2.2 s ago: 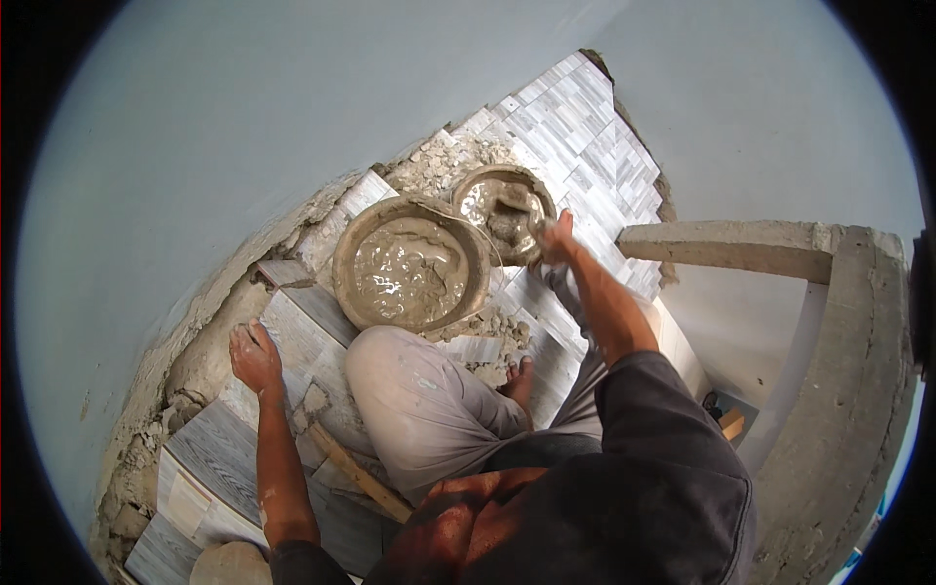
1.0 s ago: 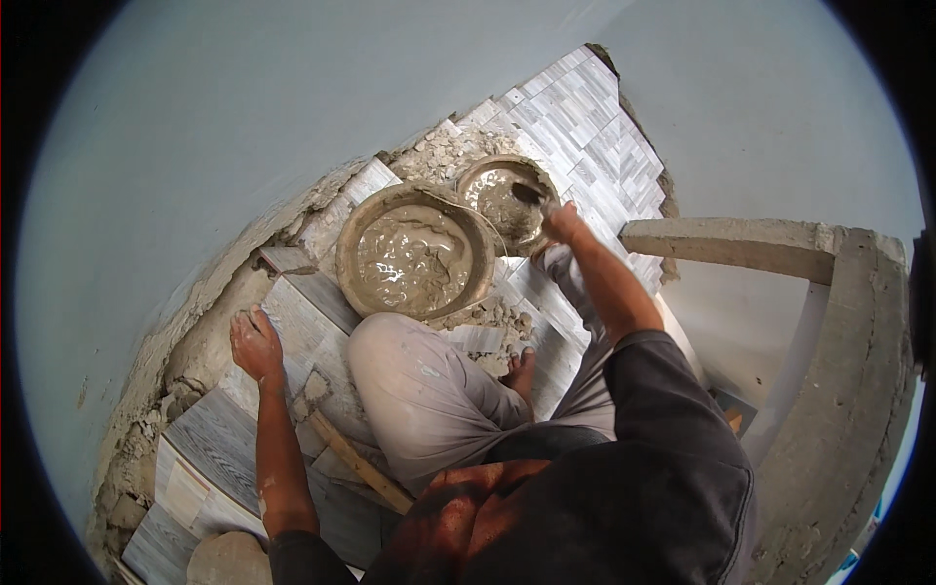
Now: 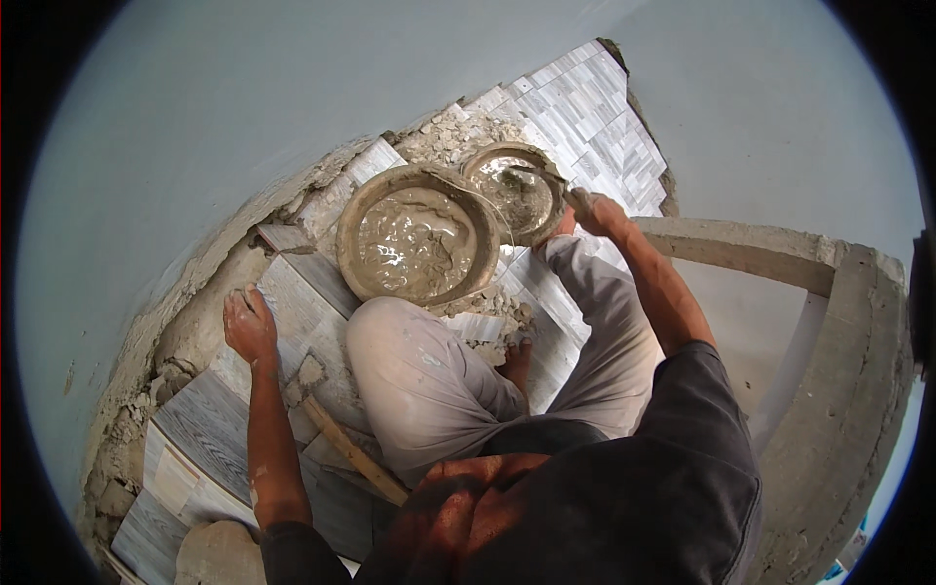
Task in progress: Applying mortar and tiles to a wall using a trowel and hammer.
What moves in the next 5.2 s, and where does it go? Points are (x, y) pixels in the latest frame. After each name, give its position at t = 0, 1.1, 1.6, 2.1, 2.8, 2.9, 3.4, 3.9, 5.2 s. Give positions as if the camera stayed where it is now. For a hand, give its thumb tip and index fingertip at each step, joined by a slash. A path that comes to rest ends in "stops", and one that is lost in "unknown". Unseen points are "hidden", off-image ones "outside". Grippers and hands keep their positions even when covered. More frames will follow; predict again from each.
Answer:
large wooden-handled trowel: (556, 183) (549, 207) (535, 224) (540, 215) (525, 209) (524, 208) (550, 206) (583, 203) (285, 234)
left hand: (250, 287)/(244, 296) (247, 288)/(243, 300) (246, 289)/(243, 305) (244, 290)/(239, 308) (245, 289)/(241, 304) (246, 288)/(242, 302) (252, 285)/(243, 289) (272, 288)/(256, 286) (277, 293)/(267, 287)
right hand: (575, 209)/(573, 203) (557, 226)/(577, 205) (538, 216)/(568, 195) (541, 209)/(546, 207) (546, 222)/(538, 243) (547, 222)/(539, 241) (577, 226)/(577, 244) (613, 231)/(614, 251) (295, 198)/(307, 220)

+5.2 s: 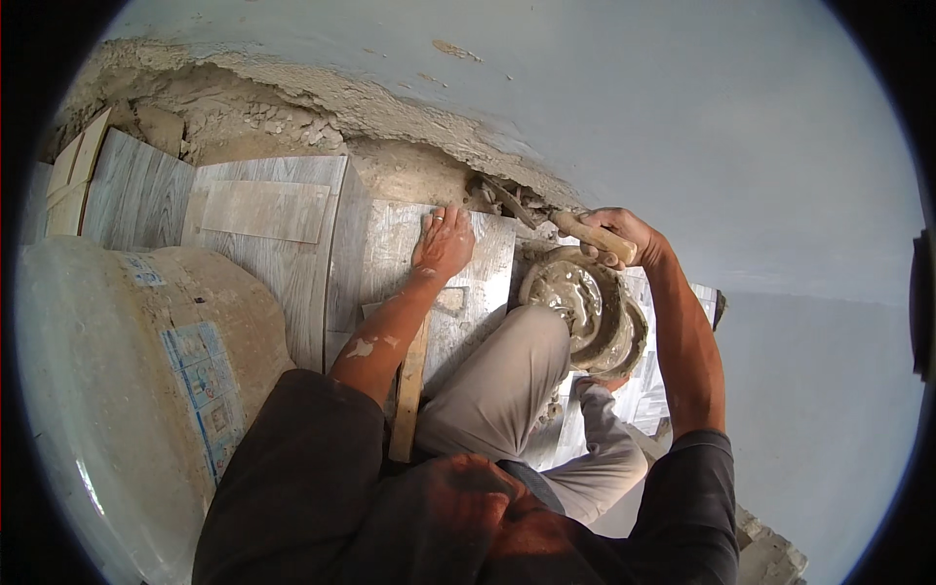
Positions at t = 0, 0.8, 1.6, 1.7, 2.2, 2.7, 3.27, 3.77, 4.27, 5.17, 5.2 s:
large wooden-handled trowel: (553, 221) (643, 330) (616, 366) (613, 369) (591, 364) (612, 357) (633, 367) (670, 367) (562, 248) (548, 232) (548, 232)
left hand: (466, 229)/(460, 217) (457, 227)/(450, 215) (444, 218)/(433, 209) (443, 218)/(433, 209) (442, 217)/(430, 209) (444, 218)/(433, 210) (445, 220)/(435, 209) (458, 228)/(452, 218) (467, 232)/(459, 217) stops
right hand: (587, 217)/(571, 232) (670, 384)/(664, 360) (620, 372)/(630, 371) (619, 371)/(640, 373) (588, 369)/(585, 374) (609, 385)/(604, 381) (630, 402)/(627, 396) (671, 409)/(671, 400) (606, 271)/(592, 264) (592, 234)/(582, 254) (592, 235)/(582, 255)

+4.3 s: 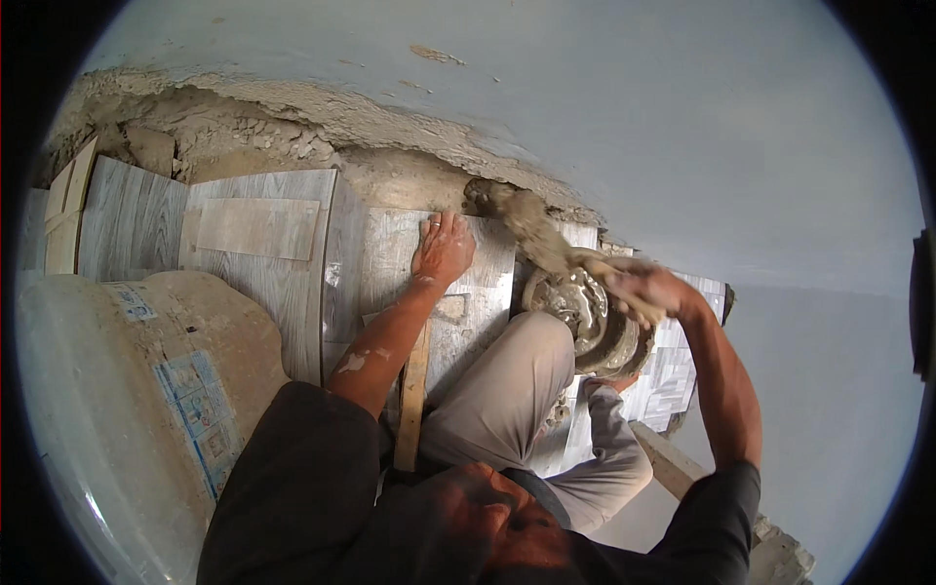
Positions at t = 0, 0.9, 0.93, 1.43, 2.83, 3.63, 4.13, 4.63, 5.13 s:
large wooden-handled trowel: (563, 252) (549, 236) (548, 235) (542, 238) (540, 209) stops
right hand: (609, 275)/(595, 267) (594, 237)/(584, 257) (594, 238)/(584, 258) (589, 241)/(580, 265) (588, 277)/(567, 237) (595, 269)/(576, 239) (603, 273)/(585, 240) (602, 274)/(579, 240) (596, 290)/(574, 249)

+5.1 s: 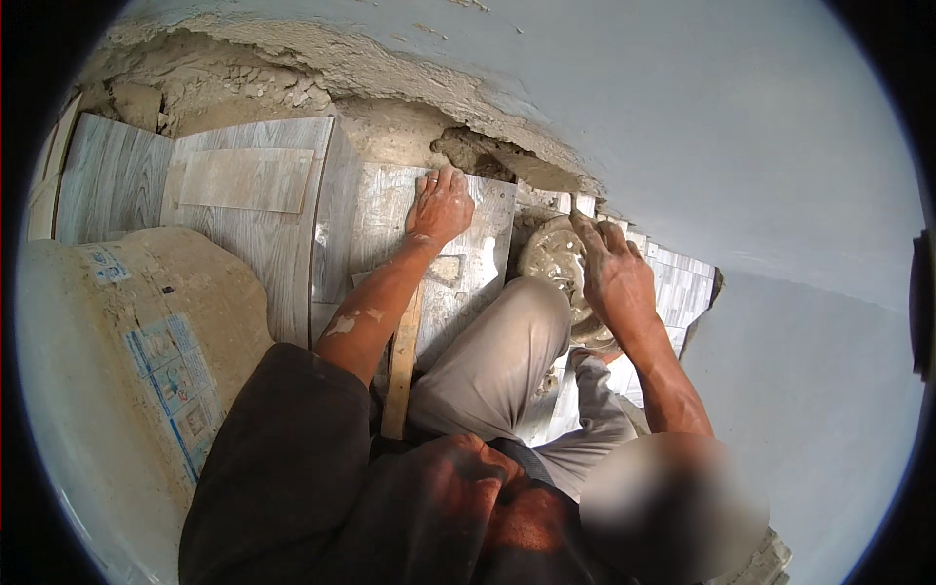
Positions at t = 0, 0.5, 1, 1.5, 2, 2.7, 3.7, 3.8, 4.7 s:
large wooden-handled trowel: (550, 177) (529, 188) (534, 172) (539, 172) (543, 186) (548, 185) (707, 314) (689, 336) (598, 364)
left hand: (464, 197)/(457, 178) (463, 197)/(456, 180) (464, 197)/(457, 179) (464, 198)/(457, 183) (463, 196)/(456, 182) (463, 195)/(456, 184) (457, 193)/(452, 180) (453, 190)/(449, 178) (365, 304)/(364, 290)
right hand: (598, 259)/(579, 216) (570, 270)/(558, 222) (574, 262)/(562, 212) (571, 261)/(566, 218) (574, 266)/(569, 221) (575, 269)/(563, 227) (709, 370)/(711, 346) (690, 371)/(690, 361) (660, 354)/(667, 336)

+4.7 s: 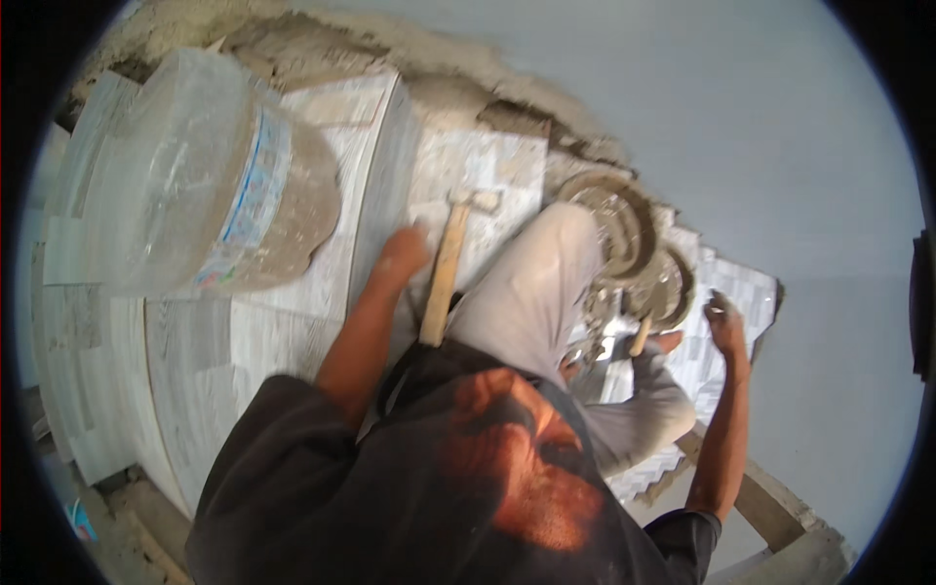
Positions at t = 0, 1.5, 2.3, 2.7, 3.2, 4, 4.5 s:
small narrow trowel with metal-capped handle: hidden (594, 158) (549, 121) (551, 129) (562, 125) (551, 133) (552, 131)
left hand: (420, 244)/(420, 235) (492, 155)/(480, 142) (482, 146)/(471, 138) stops
right hand: (706, 308)/(711, 290) (590, 170)/(597, 158) (553, 129)/(555, 119) (553, 135)/(554, 125) (569, 129)/(570, 124) (559, 134)/(561, 133) (566, 129)/(567, 131)

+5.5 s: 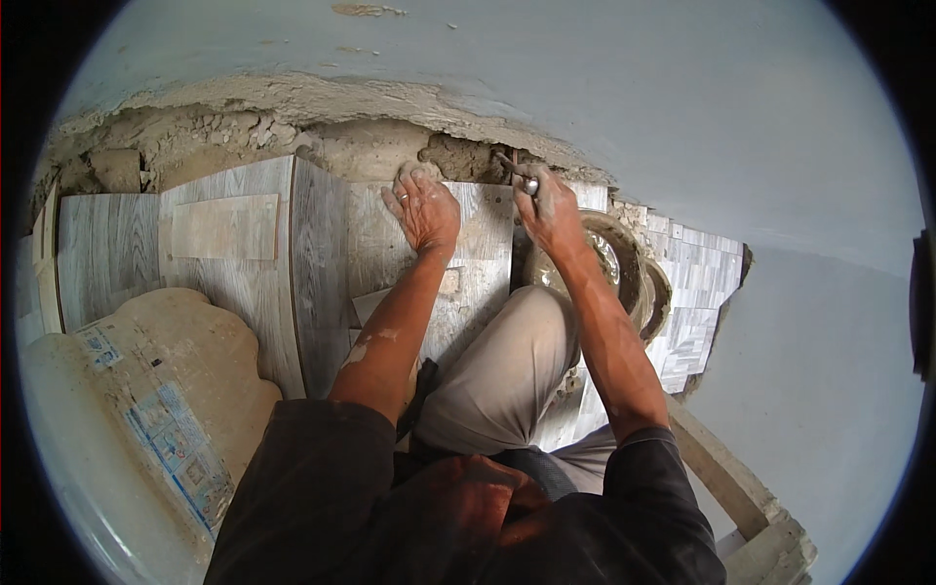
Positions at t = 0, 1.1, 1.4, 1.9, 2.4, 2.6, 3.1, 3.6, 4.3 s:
small narrow trowel with metal-capped handle: (515, 171) (528, 165) (537, 164) (527, 157) (530, 157) (527, 159) (535, 165) (533, 166) (504, 175)
right hand: (521, 189)/(524, 172) (541, 158)/(537, 163) (551, 158)/(550, 158) (533, 161)/(537, 159) (531, 162)/(532, 160) (526, 165)/(532, 167) (536, 165)/(536, 163) (540, 171)/(537, 171) (510, 186)/(514, 176)

